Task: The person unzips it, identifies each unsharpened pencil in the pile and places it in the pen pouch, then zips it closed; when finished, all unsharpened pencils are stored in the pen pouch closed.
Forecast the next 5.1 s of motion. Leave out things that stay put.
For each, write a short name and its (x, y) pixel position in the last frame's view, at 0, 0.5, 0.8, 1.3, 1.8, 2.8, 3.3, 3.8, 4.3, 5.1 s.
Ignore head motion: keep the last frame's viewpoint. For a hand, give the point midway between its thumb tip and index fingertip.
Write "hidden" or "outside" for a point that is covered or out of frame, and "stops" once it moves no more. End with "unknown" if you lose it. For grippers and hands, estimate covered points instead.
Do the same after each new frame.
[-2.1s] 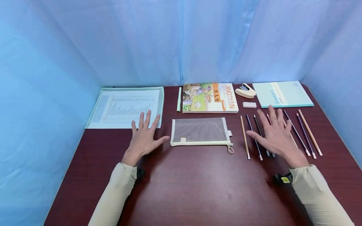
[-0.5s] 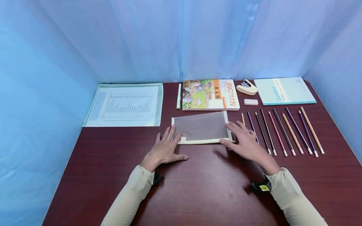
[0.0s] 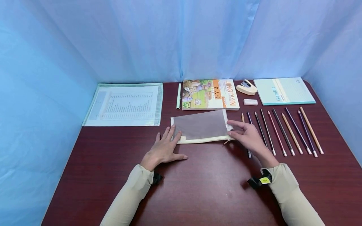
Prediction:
mesh zippered pen pouch: (200, 127) (200, 128) (199, 129) (200, 129) (199, 128) (199, 128) (199, 128) (199, 129) (199, 129) (195, 137)
right hand: (229, 127) (230, 129) (230, 129) (230, 129) (230, 130) (229, 130) (228, 130) (229, 131) (229, 130) (245, 136)

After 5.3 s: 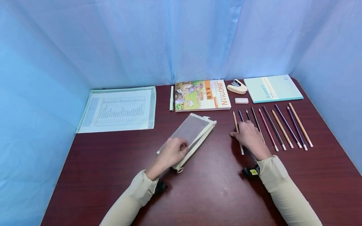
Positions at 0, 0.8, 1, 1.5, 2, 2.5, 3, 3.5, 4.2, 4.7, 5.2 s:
dark blue unsharpened pencil: (247, 132) (247, 132) (247, 133) (248, 133) (230, 134) (209, 141) (202, 139) hidden hidden hidden hidden
left hand: (190, 148) (196, 147) (197, 147) (197, 147) (198, 146) stops
right hand: (237, 134) (245, 128) (245, 127) (248, 127) (230, 126) (212, 132) (205, 129) (208, 130) (262, 123) (262, 124) (265, 124)

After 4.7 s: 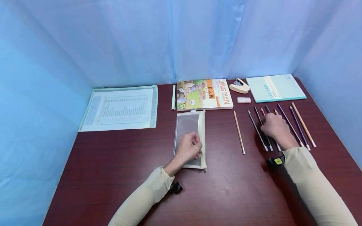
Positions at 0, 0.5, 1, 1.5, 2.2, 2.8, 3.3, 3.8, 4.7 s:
dark green unsharpened pencil: (263, 129) (267, 126) (250, 128) (215, 139) hidden hidden hidden hidden hidden
dark green unsharpened pencil: (277, 127) (277, 127) (277, 127) (277, 127) (277, 127) (277, 127) (277, 127) (277, 127) (266, 125)
right hand: (265, 124) (268, 124) (250, 122) (215, 131) (204, 131) (248, 119) (278, 119) (280, 124) (265, 120)

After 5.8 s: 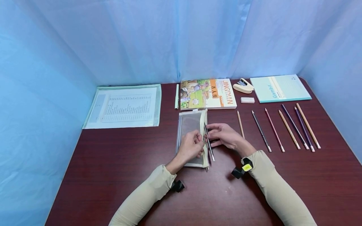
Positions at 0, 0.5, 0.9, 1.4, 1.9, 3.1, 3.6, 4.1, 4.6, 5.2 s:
dark blue unsharpened pencil: (295, 126) (295, 126) (295, 126) (295, 126) (296, 126) (266, 129) (220, 139) (204, 141) hidden hidden
right hand: (210, 131) (207, 132) (235, 124) (286, 118) (298, 122) (266, 123) (220, 132) (207, 130) (241, 123) (308, 116)

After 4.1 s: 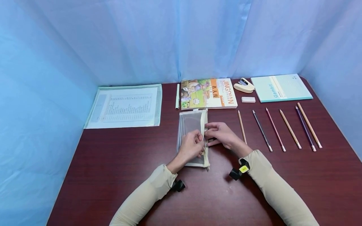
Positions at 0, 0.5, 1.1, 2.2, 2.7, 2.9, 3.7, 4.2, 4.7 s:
tan unsharpened pencil: (309, 125) (309, 125) (309, 125) hidden (303, 123) (286, 124) (221, 139) (205, 145) hidden
right hand: (208, 129) (241, 122) (309, 116) unknown

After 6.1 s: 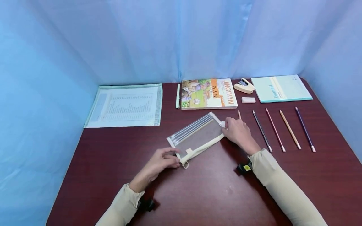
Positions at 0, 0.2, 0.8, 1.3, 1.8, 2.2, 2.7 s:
mesh zippered pen pouch: (197, 137) (196, 132) (195, 126) stops
left hand: (183, 156) (178, 145) (175, 138) stops
right hand: (228, 128) (228, 129) (198, 140) (178, 152) (184, 146) (198, 142) (219, 137)

